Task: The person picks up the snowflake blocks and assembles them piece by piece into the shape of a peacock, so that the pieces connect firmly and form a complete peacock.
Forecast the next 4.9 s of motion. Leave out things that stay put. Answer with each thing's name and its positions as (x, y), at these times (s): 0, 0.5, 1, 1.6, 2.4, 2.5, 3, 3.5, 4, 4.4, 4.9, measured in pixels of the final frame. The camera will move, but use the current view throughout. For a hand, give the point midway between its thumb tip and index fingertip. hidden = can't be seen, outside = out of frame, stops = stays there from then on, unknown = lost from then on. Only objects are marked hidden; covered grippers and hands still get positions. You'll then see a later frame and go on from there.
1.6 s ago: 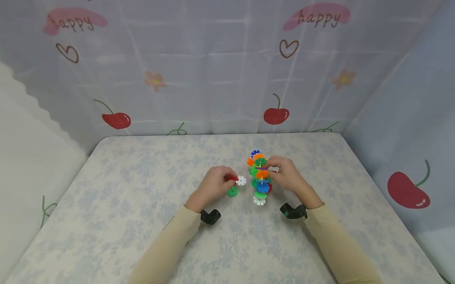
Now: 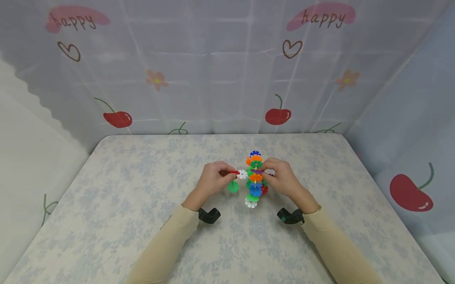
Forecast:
multicolored snowflake block peacock body: (255, 179) (255, 181) (255, 182) (246, 184) (246, 185) (246, 185) (248, 186) (244, 185) (239, 183) (238, 174) (239, 172)
small white, red and green snowflake block cluster: (237, 178) (238, 180) (238, 181) (233, 182) (232, 184) (232, 184) (234, 185) (229, 187) (224, 189) (230, 189) (242, 187)
left hand: (238, 175) (238, 177) (239, 177) (235, 179) (233, 178) (234, 170) (258, 161) (249, 163) (238, 162) (230, 161) (228, 165)
right hand: (261, 174) (260, 176) (259, 176) (252, 179) (263, 183) (264, 182) (253, 205) (252, 208) (243, 198) (254, 187) (260, 172)

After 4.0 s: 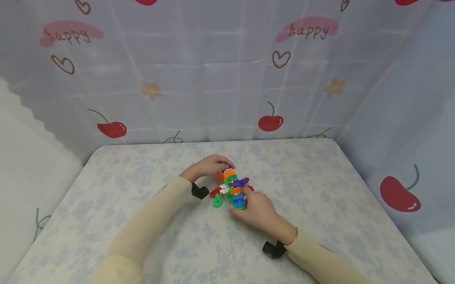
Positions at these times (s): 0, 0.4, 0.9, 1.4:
multicolored snowflake block peacock body: (234, 188) (233, 179) stops
small white, red and green snowflake block cluster: (219, 195) (225, 194) (237, 192) (237, 192)
left hand: (233, 167) (225, 166) (222, 171) (222, 171)
right hand: (238, 203) (249, 191) (254, 177) (255, 178)

